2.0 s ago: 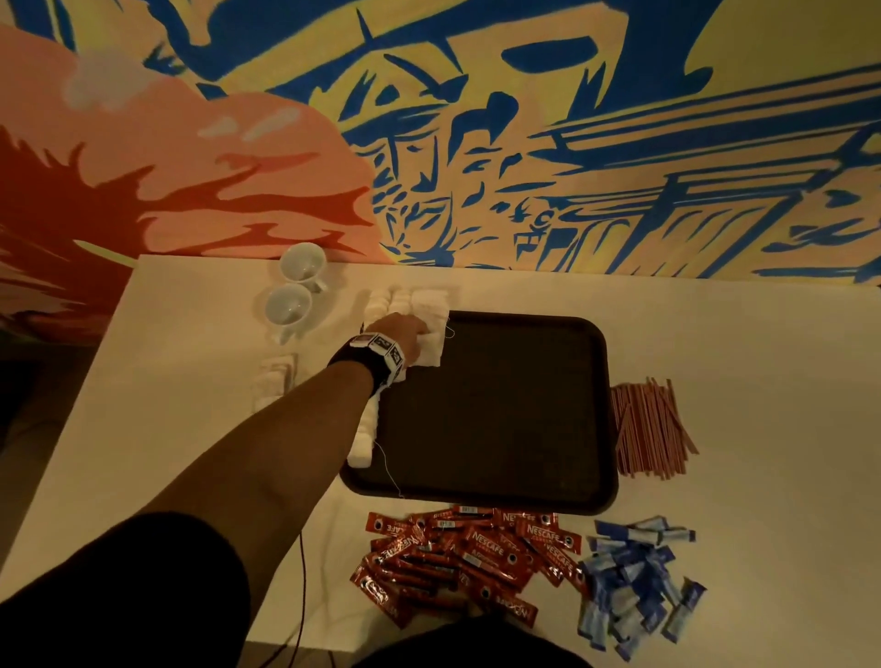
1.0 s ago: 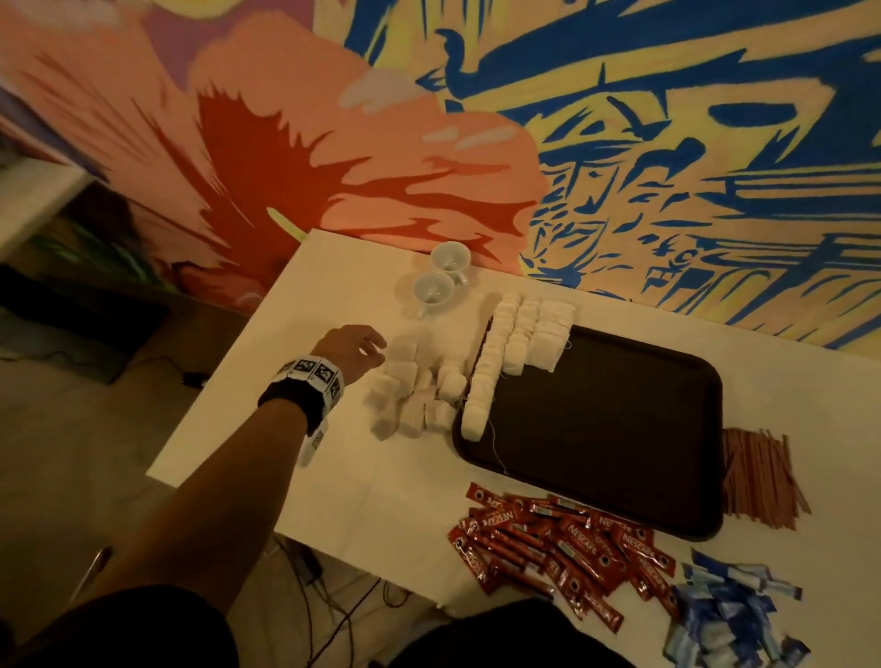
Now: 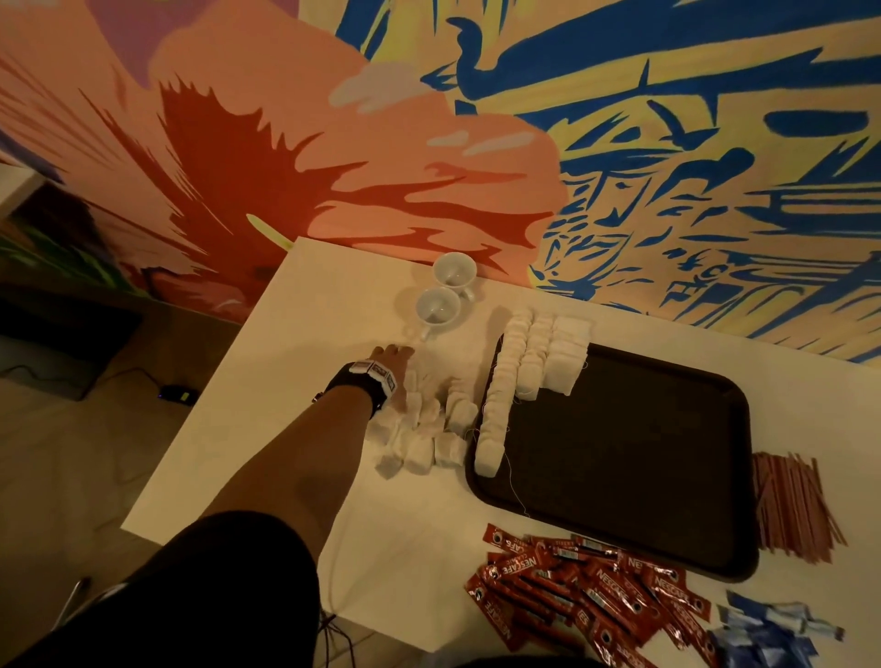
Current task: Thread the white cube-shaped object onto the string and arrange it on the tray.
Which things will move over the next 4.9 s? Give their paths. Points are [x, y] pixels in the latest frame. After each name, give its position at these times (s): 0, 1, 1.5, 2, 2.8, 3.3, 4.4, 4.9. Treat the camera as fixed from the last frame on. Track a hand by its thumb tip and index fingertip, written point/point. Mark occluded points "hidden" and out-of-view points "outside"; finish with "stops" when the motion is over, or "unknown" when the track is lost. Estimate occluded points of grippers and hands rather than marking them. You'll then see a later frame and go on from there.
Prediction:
bunch of white tea bags: hidden hidden hidden [671, 629] outside outside outside outside

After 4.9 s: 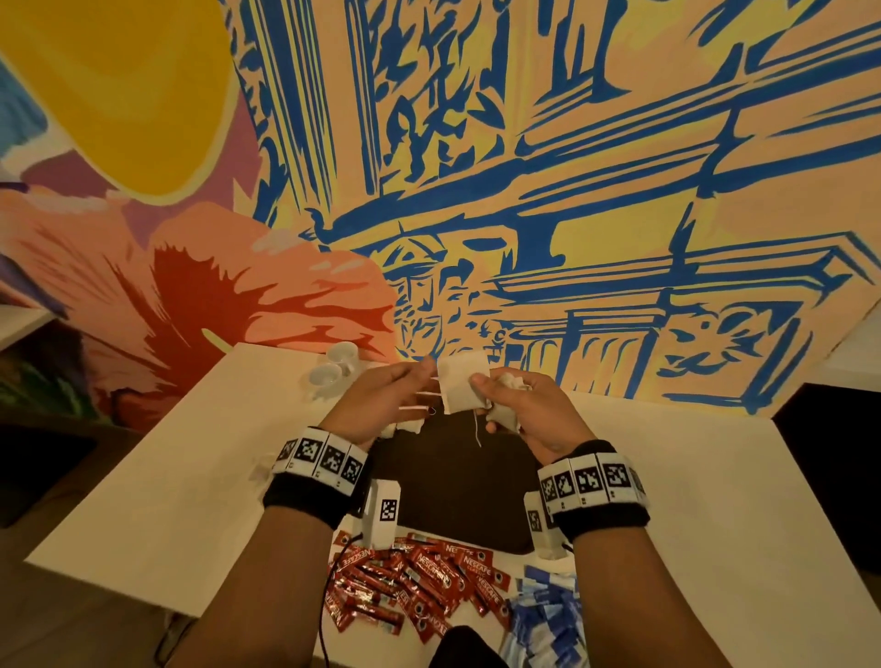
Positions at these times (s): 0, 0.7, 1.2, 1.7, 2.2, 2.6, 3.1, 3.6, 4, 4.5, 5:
bunch of white tea bags: [507, 399] [458, 450] [452, 430] [445, 420] [443, 420] [442, 417] [439, 377] [444, 344] [458, 361] [450, 374] [455, 389]
white tea bag: [463, 381] [422, 456] [372, 389] [399, 402] [411, 417] [409, 413] hidden hidden hidden hidden hidden
white tea bag: hidden hidden hidden hidden hidden hidden hidden hidden [420, 346] [405, 369] [355, 328]
left hand: [431, 362]/[441, 371] [423, 454]/[426, 435] [375, 388]/[374, 391] [400, 404]/[403, 400] [406, 414]/[414, 410] [406, 404]/[413, 402] [418, 345]/[418, 348] [424, 347]/[427, 342] [411, 361]/[409, 353] [406, 375]/[408, 361] [358, 327]/[360, 324]
right hand: [475, 376]/[474, 385] [431, 468]/[429, 460] [432, 431]/[432, 423] [441, 415]/[439, 405] [439, 411]/[434, 412] [437, 409]/[434, 411] [436, 366]/[439, 366] [429, 337]/[436, 337] [424, 368]/[438, 358] [414, 386]/[419, 381] [457, 371]/[430, 379]

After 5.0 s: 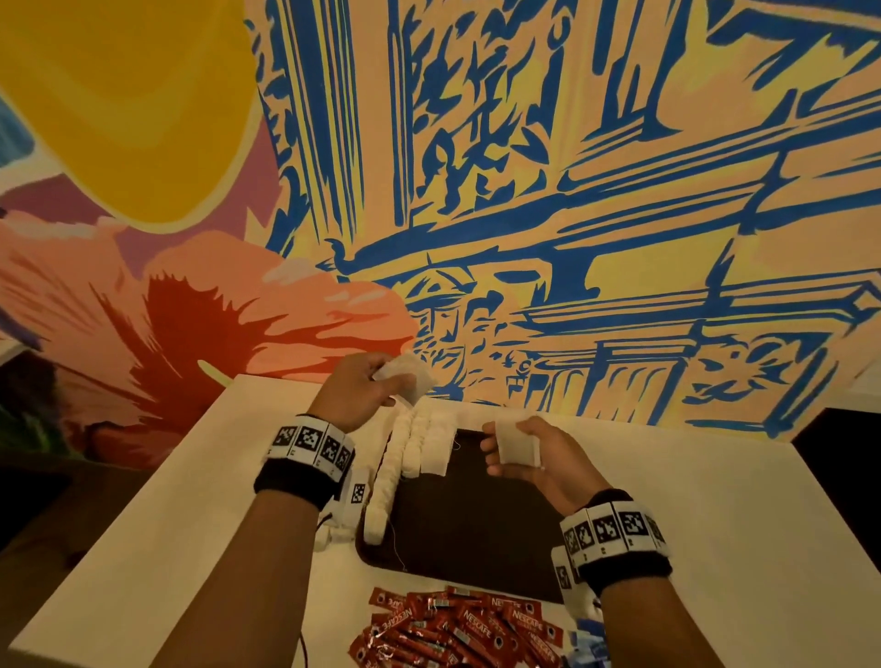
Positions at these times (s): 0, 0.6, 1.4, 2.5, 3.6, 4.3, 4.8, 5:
bunch of white tea bags: [516, 441] [486, 454] [485, 460] [498, 431] [521, 486] [528, 473] [511, 476] [472, 470]
white tea bag: [406, 377] [423, 474] [437, 464] [426, 448] hidden hidden hidden hidden
white tea bag: hidden hidden hidden hidden [478, 478] [429, 476] [394, 446] [426, 448]
left hand: [410, 376]/[409, 372] [417, 471]/[423, 465] [429, 456]/[436, 454] [448, 396]/[451, 400] [478, 493]/[475, 466] [425, 481]/[431, 471] [389, 451]/[399, 443] [410, 447]/[424, 439]
right hand: [517, 422]/[487, 430] [482, 443]/[485, 452] [488, 451]/[485, 459] [502, 413]/[503, 412] [485, 501]/[486, 495] [519, 464]/[501, 463] [504, 458]/[492, 470] [459, 442]/[449, 463]

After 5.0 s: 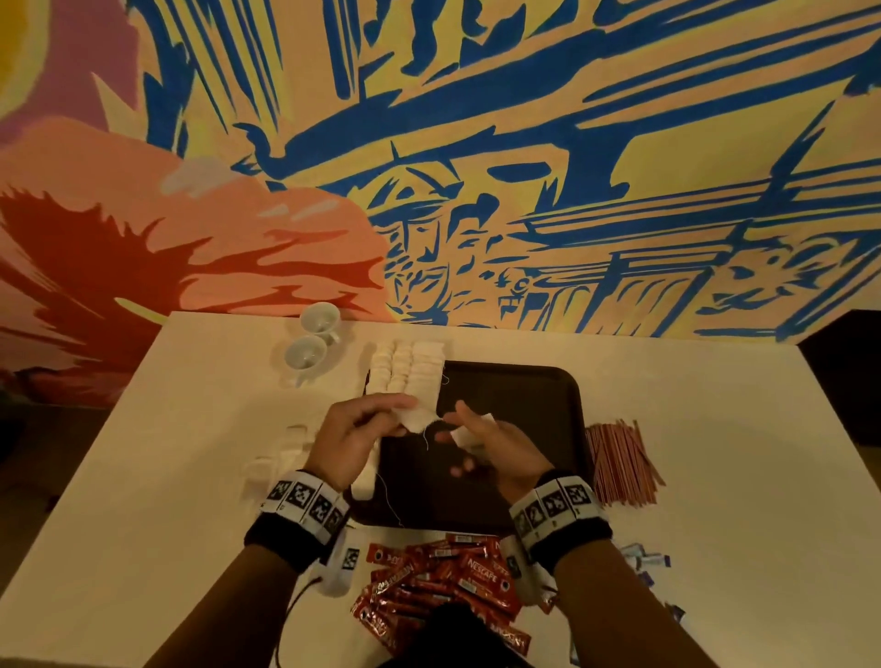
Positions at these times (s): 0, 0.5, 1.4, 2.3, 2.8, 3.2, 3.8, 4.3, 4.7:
bunch of white tea bags: [472, 432] [492, 412] [501, 442] [501, 449] [510, 452] [512, 450] [516, 447] [508, 433] [518, 453]
white tea bag: [416, 416] [428, 405] [419, 376] [430, 391] [429, 390] [423, 403] [423, 414] hidden hidden
left hand: [395, 416]/[412, 405] [426, 402]/[415, 378] [426, 374]/[428, 368] [415, 397]/[435, 388] [419, 395]/[434, 384] [420, 400]/[421, 398] [424, 433]/[419, 417] [445, 420]/[446, 407] [517, 485]/[509, 461]
right hand: [456, 403]/[444, 424] [455, 411]/[455, 409] [489, 435]/[480, 443] [490, 436]/[483, 442] [493, 438]/[491, 444] [496, 431]/[491, 442] [514, 425]/[493, 432] [512, 418]/[484, 409] [517, 445]/[502, 425]

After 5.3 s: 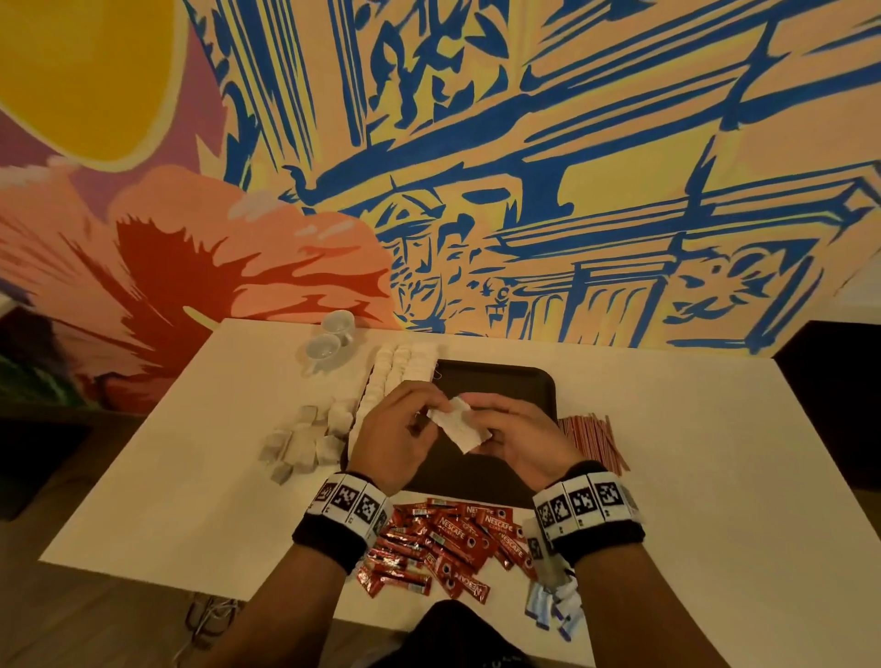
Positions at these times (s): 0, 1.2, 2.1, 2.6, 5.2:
bunch of white tea bags: [460, 423] [387, 369] hidden hidden hidden
left hand: [438, 424]/[448, 409] [393, 372]/[392, 370] unknown
right hand: [468, 409]/[458, 398] [485, 481]/[485, 482] unknown

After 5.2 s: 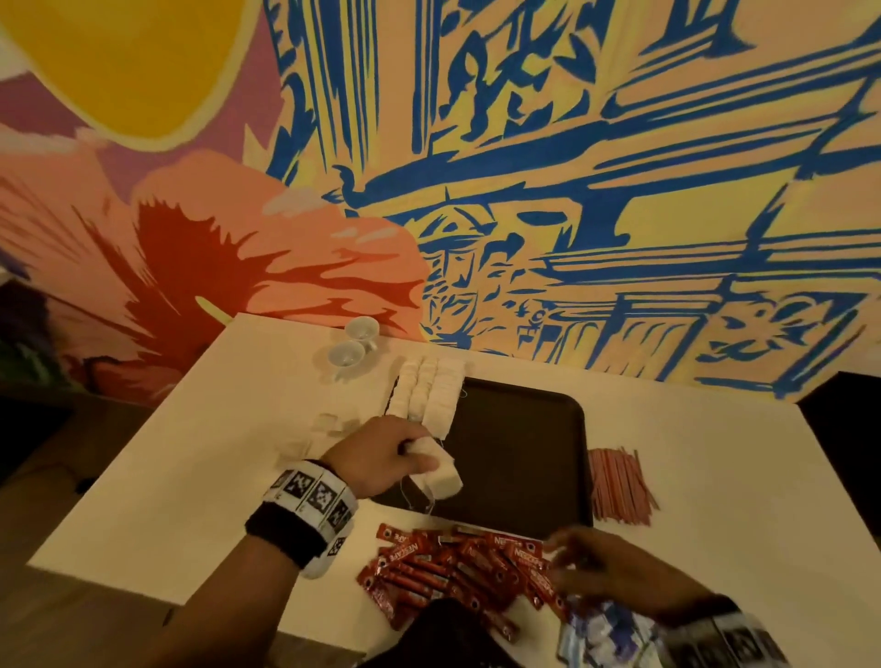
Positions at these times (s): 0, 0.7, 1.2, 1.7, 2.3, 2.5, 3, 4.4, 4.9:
bunch of white tea bags: hidden [513, 456] [489, 427] [490, 403] [534, 442] [535, 450] [530, 456] [469, 405] [467, 397]
white tea bag: hidden hidden hidden [397, 384] [412, 408] [417, 416] [415, 415] hidden hidden

